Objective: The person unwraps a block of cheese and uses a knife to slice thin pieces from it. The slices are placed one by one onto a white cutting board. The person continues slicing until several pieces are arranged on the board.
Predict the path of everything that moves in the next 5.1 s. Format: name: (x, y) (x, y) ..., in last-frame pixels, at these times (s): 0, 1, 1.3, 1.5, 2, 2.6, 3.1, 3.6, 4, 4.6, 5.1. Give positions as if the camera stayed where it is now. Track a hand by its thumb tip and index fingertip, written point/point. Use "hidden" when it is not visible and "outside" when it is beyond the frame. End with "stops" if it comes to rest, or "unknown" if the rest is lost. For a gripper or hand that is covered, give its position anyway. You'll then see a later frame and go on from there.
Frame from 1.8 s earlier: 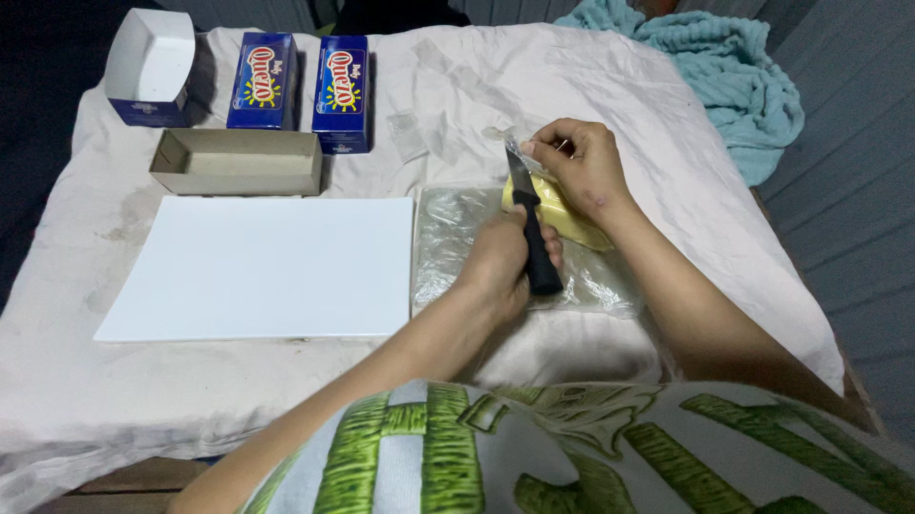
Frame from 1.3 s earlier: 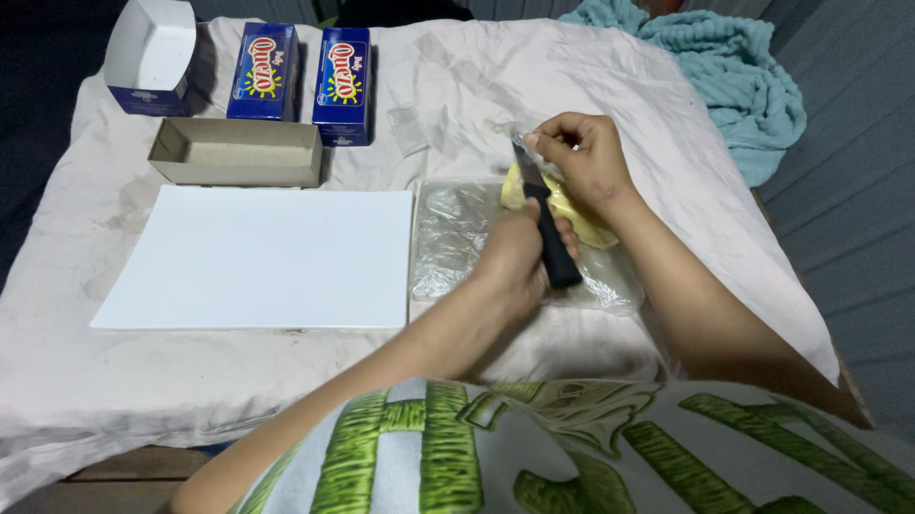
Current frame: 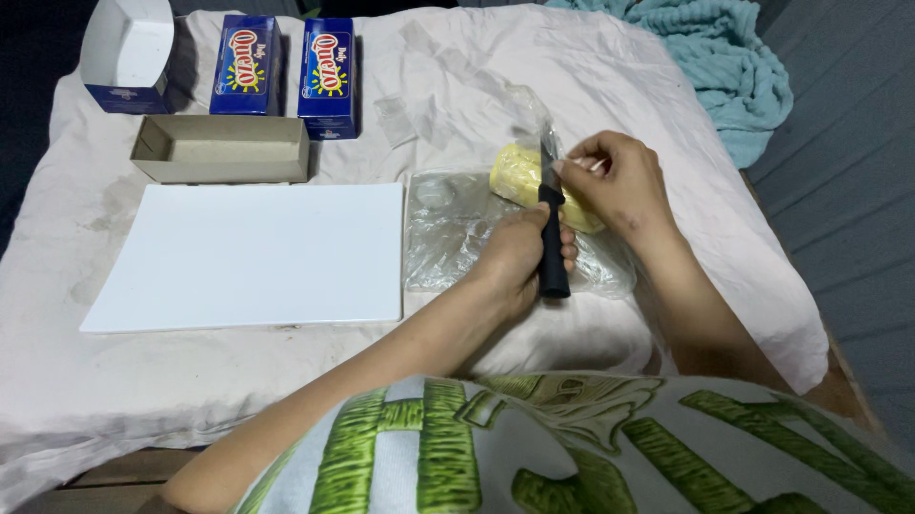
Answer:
black-handled knife: (550, 211) (514, 221) (525, 247) (521, 237) (539, 212) (528, 243) (486, 180) (458, 150) (394, 152) (374, 183) (374, 183)
yellow cheese block: (535, 183) (554, 183) (544, 174) (545, 172) (539, 169) (550, 165) (548, 179) (549, 200) (556, 199) (544, 199) (540, 198)
clear plastic cheese wrapper: (546, 140) (556, 135) (551, 123) (551, 122) (547, 121) (563, 119) (557, 133) (549, 141) (565, 144) (566, 146) (574, 156)
left hand: (543, 201)/(559, 219) (498, 216)/(518, 242) (514, 242)/(530, 274) (514, 229)/(526, 262) (533, 210)/(540, 239) (524, 247)/(526, 286) (467, 207)/(471, 193) (435, 172)/(442, 149) (383, 172)/(380, 155) (472, 169)/(464, 155) (476, 189)/(473, 187)
right hand: (566, 169)/(579, 162) (585, 139)/(588, 151) (581, 128)/(586, 139) (577, 130)/(584, 139) (562, 130)/(571, 138) (581, 124)/(587, 138) (571, 141)/(575, 151) (569, 150)/(572, 157) (595, 142)/(595, 145) (596, 161)/(596, 170) (600, 160)/(595, 172)

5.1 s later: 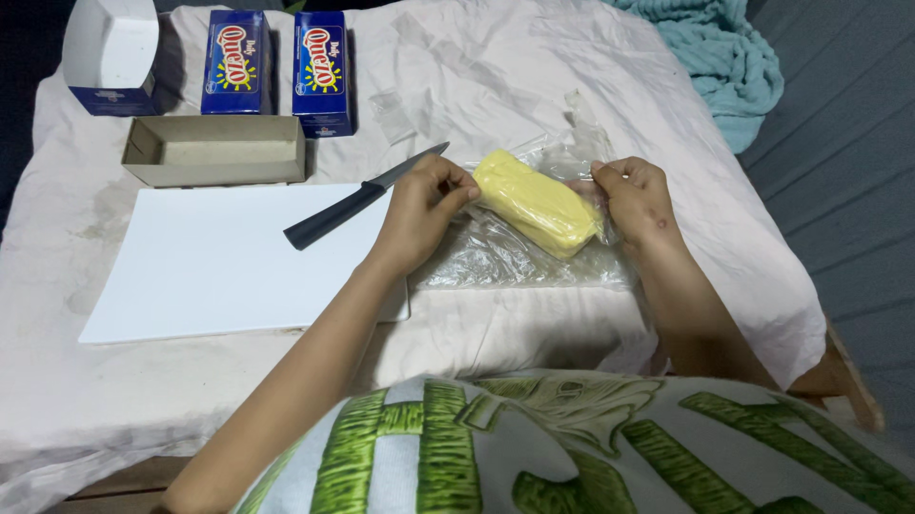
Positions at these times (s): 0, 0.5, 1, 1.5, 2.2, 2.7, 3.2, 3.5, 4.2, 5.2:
yellow cheese block: (535, 203) (528, 197) (518, 202) (533, 188) (533, 205) (542, 223) (549, 228) (504, 227) stops
clear plastic cheese wrapper: (569, 160) (555, 136) (550, 130) (581, 135) (588, 155) (615, 165) (661, 113) (581, 89) (542, 112) (534, 98)
left hand: (470, 195)/(467, 193) (471, 194)/(471, 228) (488, 214)/(459, 162) (508, 221)/(482, 171) (501, 241)/(487, 192) (530, 265)/(510, 187) (546, 254)/(516, 172) (488, 187)/(461, 155) (384, 191)/(376, 179) (354, 237)/(347, 234)
right hand: (596, 163)/(590, 175) (596, 129)/(592, 140) (593, 134)/(585, 144) (633, 118)/(620, 126) (660, 150)/(628, 144) (650, 149)/(618, 148) (719, 77)/(659, 69) (635, 61)/(596, 67) (573, 79)/(590, 61) (440, 141)/(450, 124)

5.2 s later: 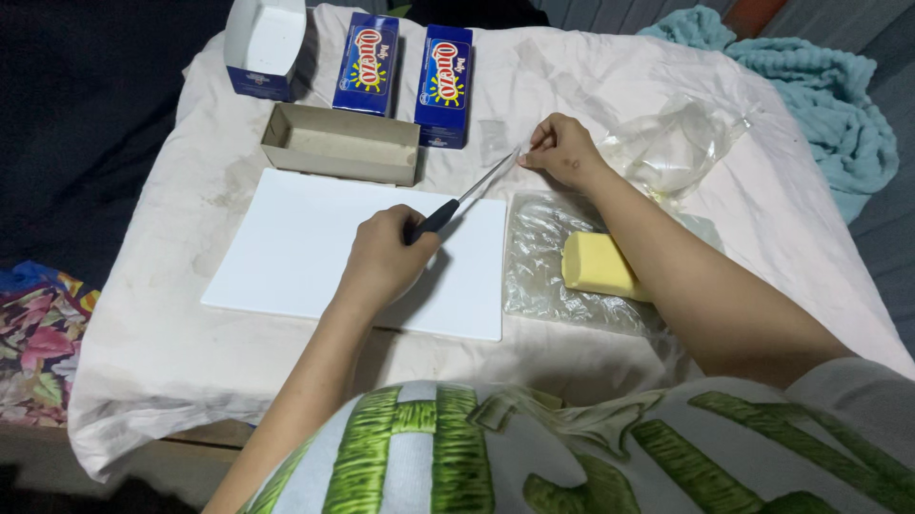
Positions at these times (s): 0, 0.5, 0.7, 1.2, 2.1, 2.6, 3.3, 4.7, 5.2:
black-handled knife: (446, 211) (437, 204) (432, 201) (498, 233) (526, 275) (536, 262) (563, 259) (569, 254) (562, 256)
small clear plastic strip: (520, 151) (504, 160) (539, 157) (596, 154) (598, 143) (570, 173) (570, 208) (570, 212) (560, 215)
left hand: (431, 239)/(422, 235) (427, 219)/(419, 234) (420, 215)/(420, 236) (485, 238)/(502, 253) (503, 278)/(506, 310) (515, 260)/(518, 296) (544, 261)/(552, 286) (550, 245)/(557, 246) (545, 226)/(551, 243)
right hand: (523, 162)/(538, 147) (507, 163)/(520, 150) (555, 154)/(544, 146) (628, 157)/(630, 120) (616, 133)/(621, 125) (576, 175)/(605, 113) (582, 180)/(596, 149) (576, 203)/(576, 160) (582, 198)/(573, 155)

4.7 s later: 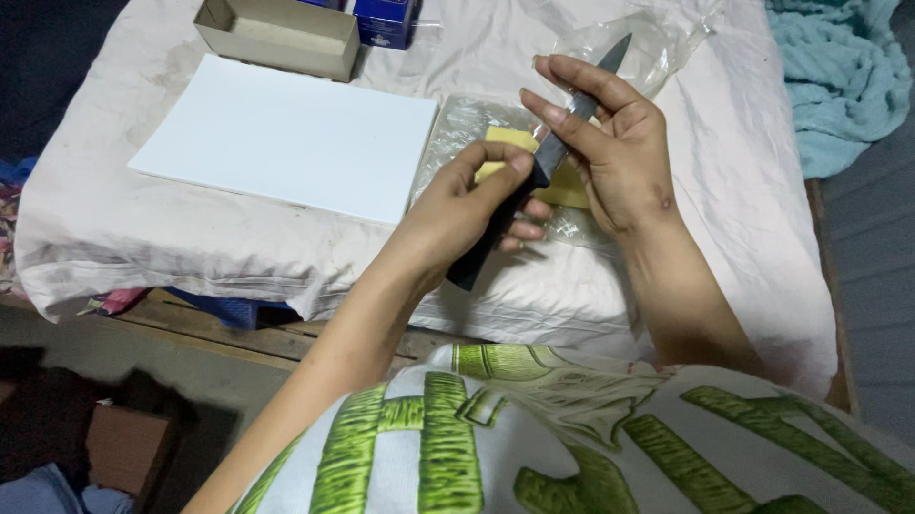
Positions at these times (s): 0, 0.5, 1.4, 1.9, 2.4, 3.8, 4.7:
black-handled knife: (538, 166) (529, 170) (496, 172) (479, 193) (471, 181) (479, 178) (480, 184)
small clear plastic strip: (545, 126) (533, 130) (549, 110) (515, 141) (495, 132) stops
left hand: (519, 162)/(527, 165) (516, 141)/(522, 162) (494, 198)/(492, 213) (476, 226)/(468, 226) (472, 199)/(470, 224) (479, 199)/(468, 235) (480, 200)/(475, 241)
right hand: (551, 114)/(556, 62) (559, 109)/(554, 57) (577, 82)/(580, 83) (519, 114)/(511, 138) (496, 106)/(497, 140) (510, 107)/(503, 142) (511, 115)/(504, 149)

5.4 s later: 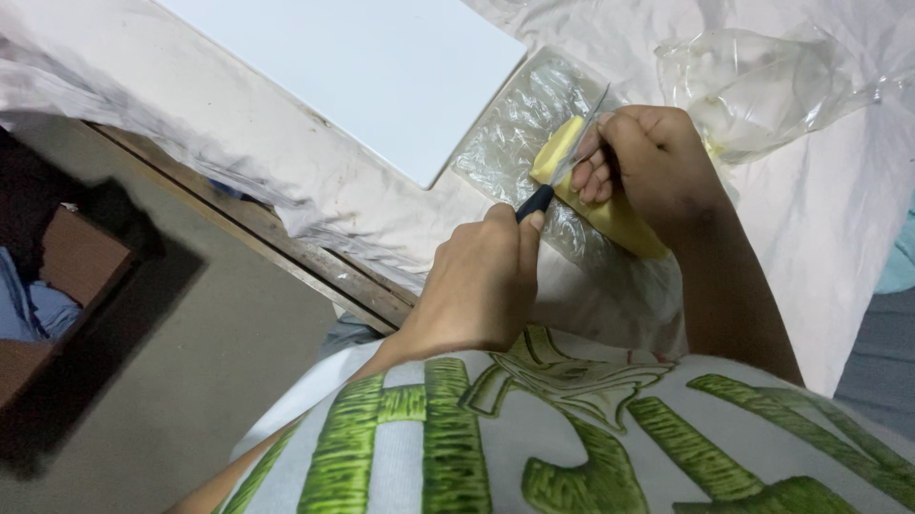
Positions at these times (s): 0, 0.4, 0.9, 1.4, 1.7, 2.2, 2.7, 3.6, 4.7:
black-handled knife: (545, 194) (543, 195) (537, 201) (532, 199) (527, 198) (519, 198) (515, 199) (452, 157) (255, 157)
small clear plastic strip: (588, 143) (587, 144) (581, 145) (577, 144) (573, 145) hidden hidden (559, 92) (405, 19)
thin cheese slice: hidden hidden (549, 148) (549, 148) (549, 148) (549, 148) (549, 148) (549, 148) (357, 37)
left hand: (535, 214)/(510, 252) (532, 216)/(508, 253) (529, 219)/(504, 260) (525, 218)/(500, 254) (519, 216)/(499, 249) (514, 214)/(496, 249) (509, 211)/(491, 254) (426, 154)/(459, 200) (228, 153)/(272, 188)
right hand: (613, 124)/(587, 161) (612, 125)/(586, 164) (606, 131)/(587, 170) (596, 130)/(583, 172) (590, 130)/(579, 169) (589, 131)/(576, 168) (590, 129)/(576, 165) (580, 88)/(578, 80) outside

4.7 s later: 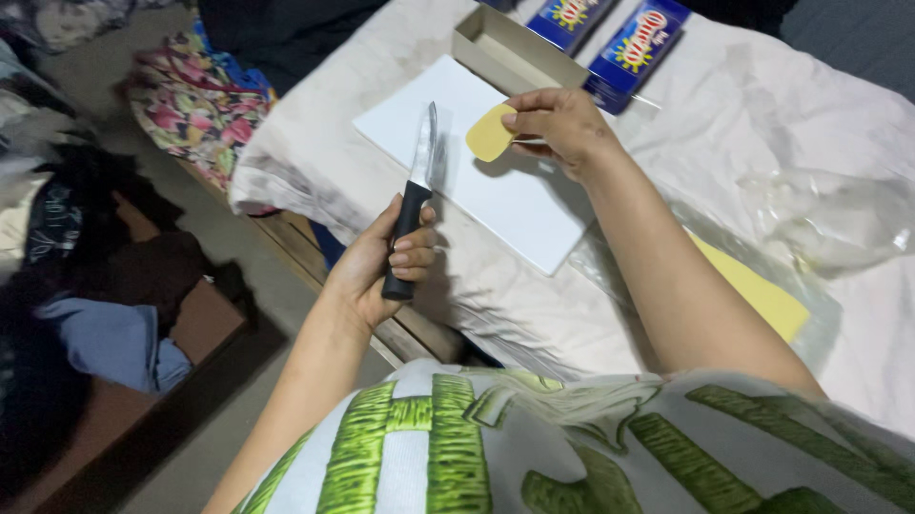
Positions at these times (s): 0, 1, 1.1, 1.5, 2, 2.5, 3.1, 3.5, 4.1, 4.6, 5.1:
black-handled knife: (416, 198) (451, 163) (467, 166) (541, 204) (589, 216) (621, 227) (625, 237) (626, 238) (629, 241) (629, 243) (625, 249)
small clear plastic strip: (512, 131) (502, 113) (518, 117) (571, 158) (646, 177) (731, 208) (661, 219) (657, 217) (659, 219) (657, 220) (653, 223)
thin cheese slice: (490, 133) (428, 110) (428, 110) (428, 110) (428, 110) (428, 110) (428, 110) hidden hidden hidden hidden
left hand: (399, 197)/(424, 217) (430, 160)/(464, 195) (447, 163)/(479, 201) (523, 197)/(545, 247) (582, 223)/(580, 262) (618, 251)/(593, 260) (625, 252)/(599, 276) (619, 248)/(601, 287) (622, 252)/(605, 294) (621, 254)/(607, 300) (619, 259)/(607, 305)
right hand: (507, 119)/(506, 112) (519, 87)/(502, 108) (528, 95)/(511, 108) (587, 141)/(578, 139) (678, 158)/(660, 164) (717, 200)/(717, 191) (675, 200)/(657, 225) (671, 198)/(653, 223) (674, 203)/(658, 225) (672, 205)/(657, 228) (662, 214)/(654, 239)

